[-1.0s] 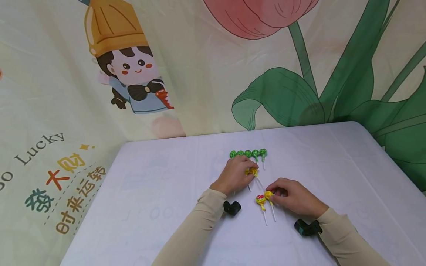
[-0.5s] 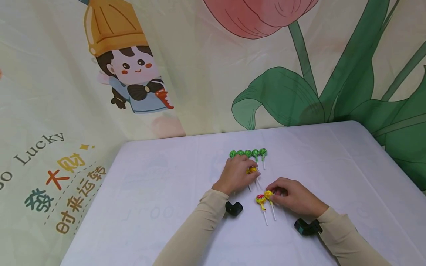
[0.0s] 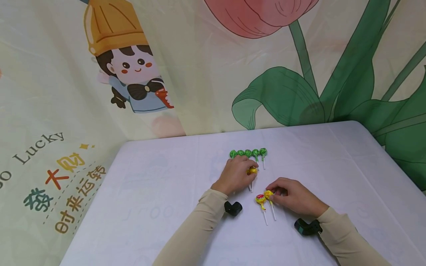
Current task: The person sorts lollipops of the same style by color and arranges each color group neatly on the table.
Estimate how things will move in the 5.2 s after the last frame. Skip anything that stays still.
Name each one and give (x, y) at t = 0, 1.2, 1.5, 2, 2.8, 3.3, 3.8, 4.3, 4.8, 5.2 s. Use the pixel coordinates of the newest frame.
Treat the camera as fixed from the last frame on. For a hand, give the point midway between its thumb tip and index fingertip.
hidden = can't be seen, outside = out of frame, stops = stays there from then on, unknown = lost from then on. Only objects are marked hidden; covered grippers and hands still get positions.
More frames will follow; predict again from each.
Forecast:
yellow lollipop: (269, 197) (269, 197) (269, 197) (269, 197) (269, 197) (269, 197) (270, 196) (271, 193) (272, 187) (269, 177)
left hand: (245, 170) (245, 165) (246, 167) (246, 169) (243, 168) (244, 165) (239, 171) (238, 178) (245, 192) (245, 194)
right hand: (255, 193) (256, 192) (256, 192) (256, 192) (255, 193) (256, 192) (257, 192) (258, 189) (258, 183) (256, 174)

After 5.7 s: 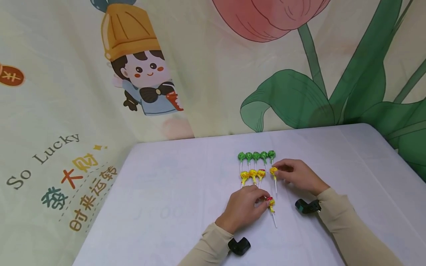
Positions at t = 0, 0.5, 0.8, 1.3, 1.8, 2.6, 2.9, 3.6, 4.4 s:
yellow lollipop with red top: (272, 205) (271, 204) (271, 204) (271, 204) (271, 205) (271, 204) (271, 203) (272, 194) (270, 174)
left hand: (256, 198) (257, 199) (256, 200) (258, 200) (258, 200) (258, 200) (258, 199) (258, 190) (258, 170)
right hand: (261, 170) (259, 169) (258, 170) (258, 170) (258, 170) (259, 171) (262, 169) (266, 170) (272, 172)

